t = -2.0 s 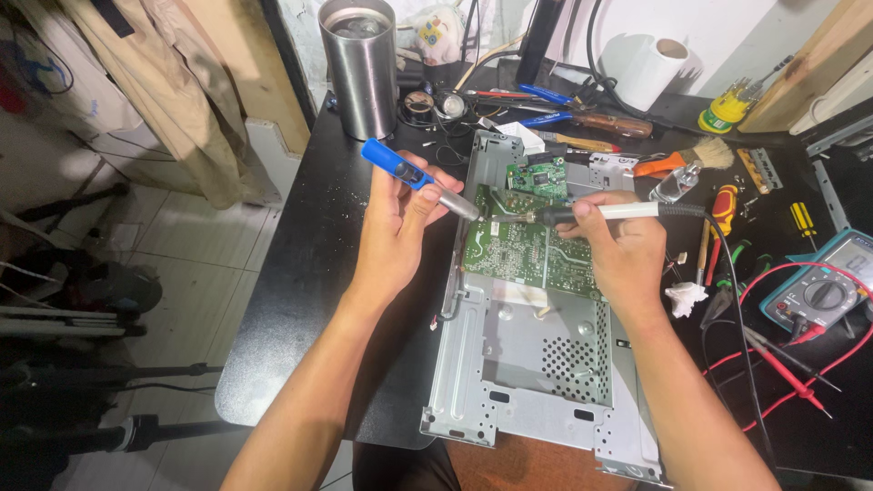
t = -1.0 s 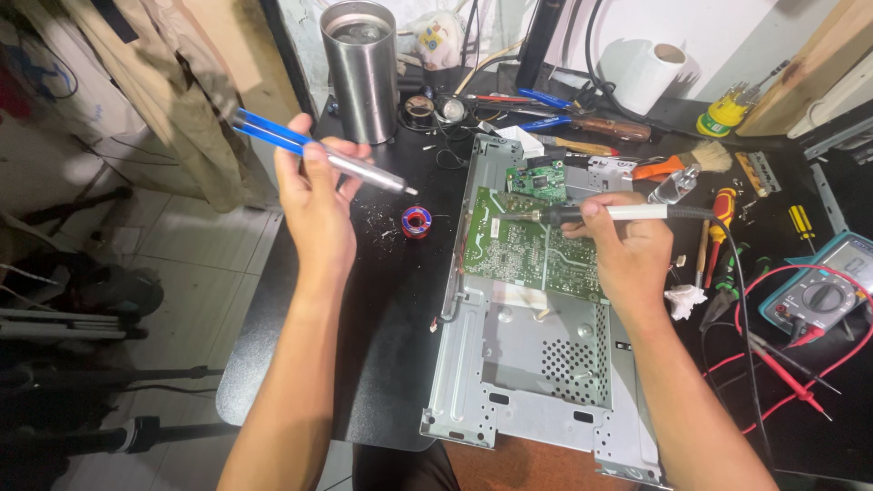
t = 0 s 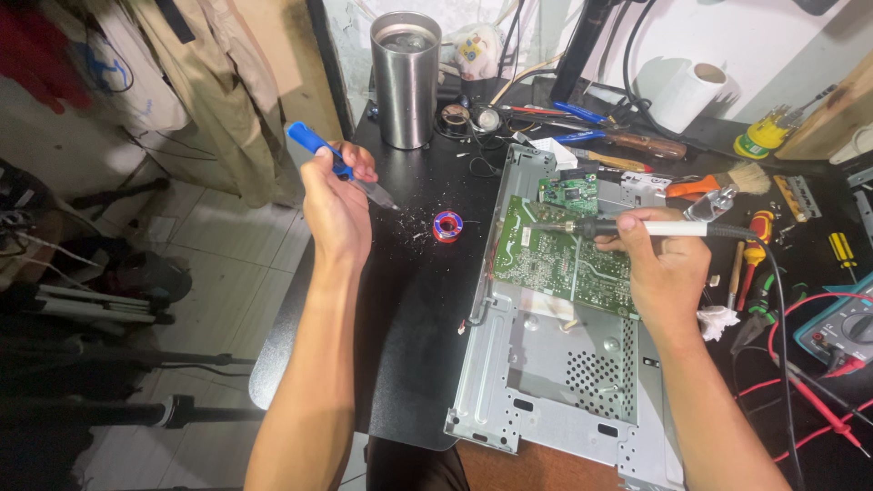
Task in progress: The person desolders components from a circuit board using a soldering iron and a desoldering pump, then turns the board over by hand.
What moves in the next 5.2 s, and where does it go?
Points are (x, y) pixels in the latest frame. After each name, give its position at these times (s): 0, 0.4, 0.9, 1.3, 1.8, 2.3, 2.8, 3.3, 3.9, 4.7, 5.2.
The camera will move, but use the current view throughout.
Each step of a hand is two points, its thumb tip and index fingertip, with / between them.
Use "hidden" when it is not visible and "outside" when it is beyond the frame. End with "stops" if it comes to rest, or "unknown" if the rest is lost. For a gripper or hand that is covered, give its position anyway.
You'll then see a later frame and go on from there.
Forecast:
blue and silver desoldering pump: (344, 168) (359, 159) (360, 170) (341, 168) (409, 163) (432, 164) (457, 184) (466, 191) (470, 194) (409, 164) (349, 169)
left hand: (324, 155)/(339, 162) (351, 145)/(376, 149) (319, 160)/(373, 172) (334, 157)/(352, 159) (417, 160)/(418, 137) (442, 170)/(426, 136) (471, 189)/(458, 159) (482, 202)/(468, 174) (486, 206)/(474, 179) (421, 165)/(410, 130) (318, 152)/(352, 162)

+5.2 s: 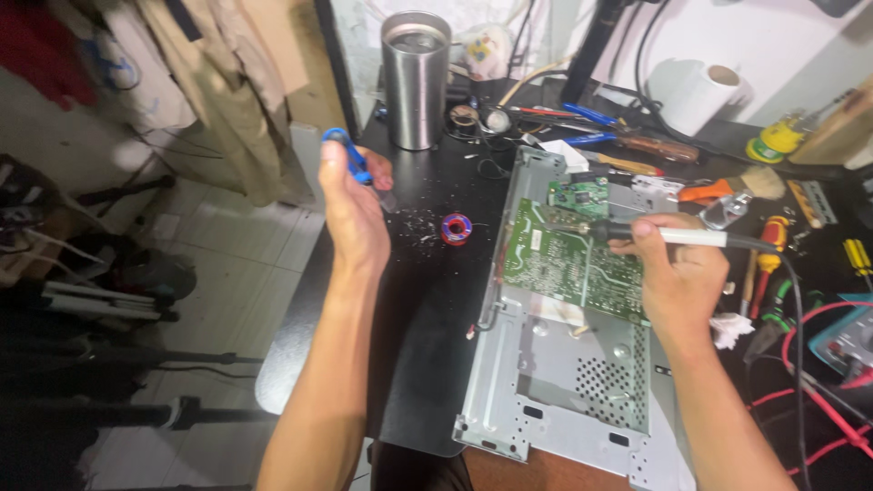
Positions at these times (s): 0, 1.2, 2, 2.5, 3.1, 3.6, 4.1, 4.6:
blue and silver desoldering pump: (359, 169) (369, 168) (434, 168) (474, 181) (486, 193) (491, 197) (496, 200) (412, 155)
left hand: (328, 151)/(362, 162) (336, 156)/(382, 164) (442, 164)/(445, 145) (485, 191)/(479, 164) (502, 205)/(492, 176) (509, 208)/(501, 180) (513, 210)/(508, 190) (419, 161)/(408, 124)
right hand: (639, 224)/(640, 225) (639, 225)/(640, 226) (629, 228)/(625, 233) (628, 230)/(624, 235) (630, 230)/(624, 235) (627, 230)/(623, 235) (628, 229)/(624, 234) (654, 220)/(653, 224)

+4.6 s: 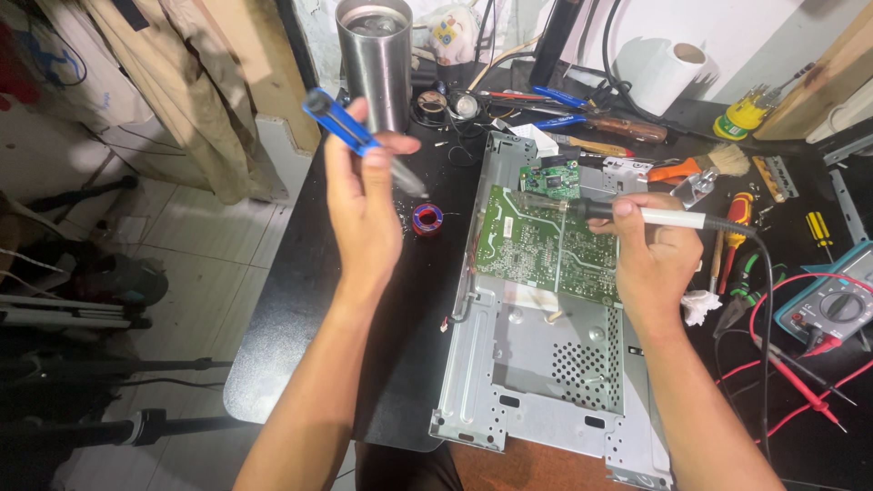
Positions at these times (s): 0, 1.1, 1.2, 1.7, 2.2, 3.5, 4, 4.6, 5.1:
blue and silver desoldering pump: (370, 146) (321, 154) (321, 146) (331, 159) (333, 166) (389, 178) (383, 180) (416, 177) (424, 210)
black and white soldering iron: (625, 211) (619, 211) (617, 212) (607, 218) (605, 222) stops
left hand: (376, 152)/(364, 113) (308, 140)/(328, 137) (331, 136)/(344, 131) (286, 154)/(347, 156) (310, 147)/(349, 170) (350, 150)/(398, 156) (375, 163)/(387, 172) (427, 174)/(422, 144) (435, 216)/(430, 197)
right hand: (620, 201)/(620, 205) (616, 201)/(618, 203) (615, 202)/(614, 204) (602, 208)/(600, 214) stops

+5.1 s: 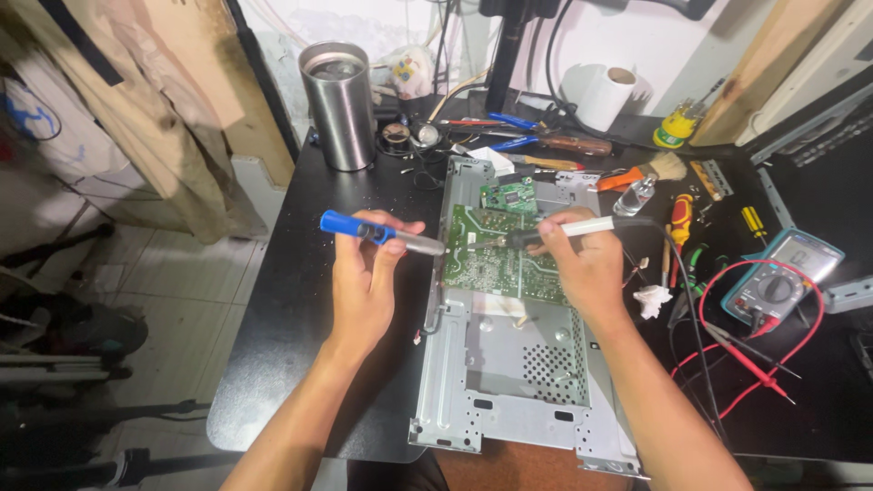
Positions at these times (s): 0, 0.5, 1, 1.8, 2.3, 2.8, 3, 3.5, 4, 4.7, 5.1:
blue and silver desoldering pump: (385, 236) (389, 244) (399, 248) (408, 252) (414, 255) (353, 227) (283, 212) (285, 219) (285, 207) (284, 219) (299, 209)
left hand: (396, 240)/(389, 223) (403, 247)/(393, 231) (416, 253)/(401, 235) (425, 260)/(412, 241) (434, 261)/(420, 243) (368, 230)/(349, 201) (273, 209)/(274, 181) (257, 209)/(284, 214) (282, 196)/(293, 178) (271, 207)/(295, 213) (302, 202)/(303, 187)

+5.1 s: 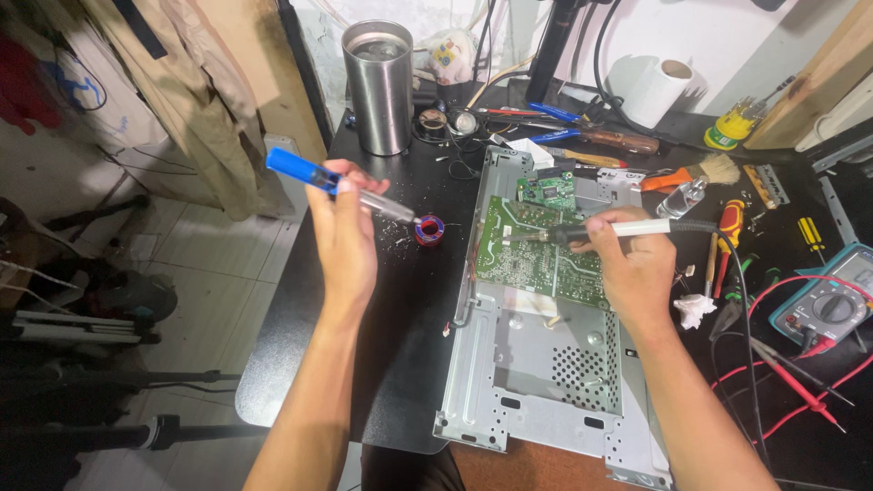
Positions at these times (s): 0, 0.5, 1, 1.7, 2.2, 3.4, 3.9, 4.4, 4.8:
blue and silver desoldering pump: (342, 187) (407, 197) (440, 221) (459, 236) (466, 239) (328, 198) (329, 196) (349, 187) (362, 180)
black and white soldering iron: (596, 230) (595, 233) (595, 233) (594, 234) (595, 234) (612, 224) (613, 225) (601, 227) (597, 228)
left hand: (346, 180)/(347, 164) (413, 198)/(399, 167) (454, 230)/(443, 203) (476, 247)/(464, 222) (483, 249)/(476, 229) (309, 184)/(332, 193) (321, 187)/(335, 185) (352, 181)/(360, 165) (364, 177)/(368, 159)
right hand: (594, 223)/(593, 225) (594, 224)/(592, 225) (593, 224)/(591, 227) (593, 224)/(590, 227) (593, 224)/(592, 227) (612, 215)/(610, 218) (612, 213)/(610, 216) (599, 217)/(599, 221) (593, 220)/(591, 224)

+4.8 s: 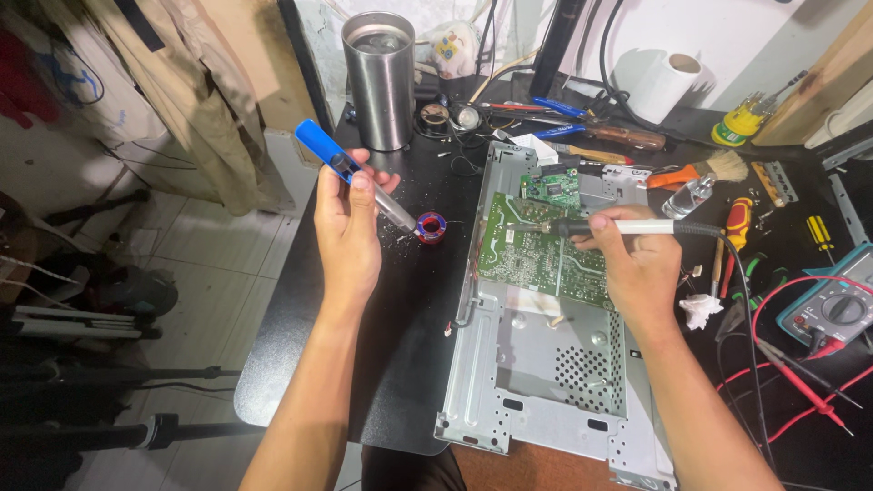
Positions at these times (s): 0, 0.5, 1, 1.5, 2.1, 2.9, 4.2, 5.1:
blue and silver desoldering pump: (359, 177) (374, 179) (386, 181) (421, 196) (402, 190) (421, 196) (455, 211) (329, 190)
black and white soldering iron: (599, 226) (595, 228) (594, 228) (594, 229) (595, 228) (595, 228) (596, 228) (644, 212)
left hand: (361, 173)/(365, 155) (375, 175)/(378, 154) (390, 181)/(382, 156) (430, 200)/(421, 177) (410, 191)/(400, 168) (430, 200)/(421, 179) (468, 220)/(460, 199) (295, 180)/(335, 190)
right hand: (595, 218)/(592, 222) (592, 221)/(590, 223) (592, 221)/(589, 224) (592, 221)/(589, 223) (593, 220)/(591, 221) (592, 221)/(589, 223) (595, 221)/(593, 223) (650, 202)/(648, 201)

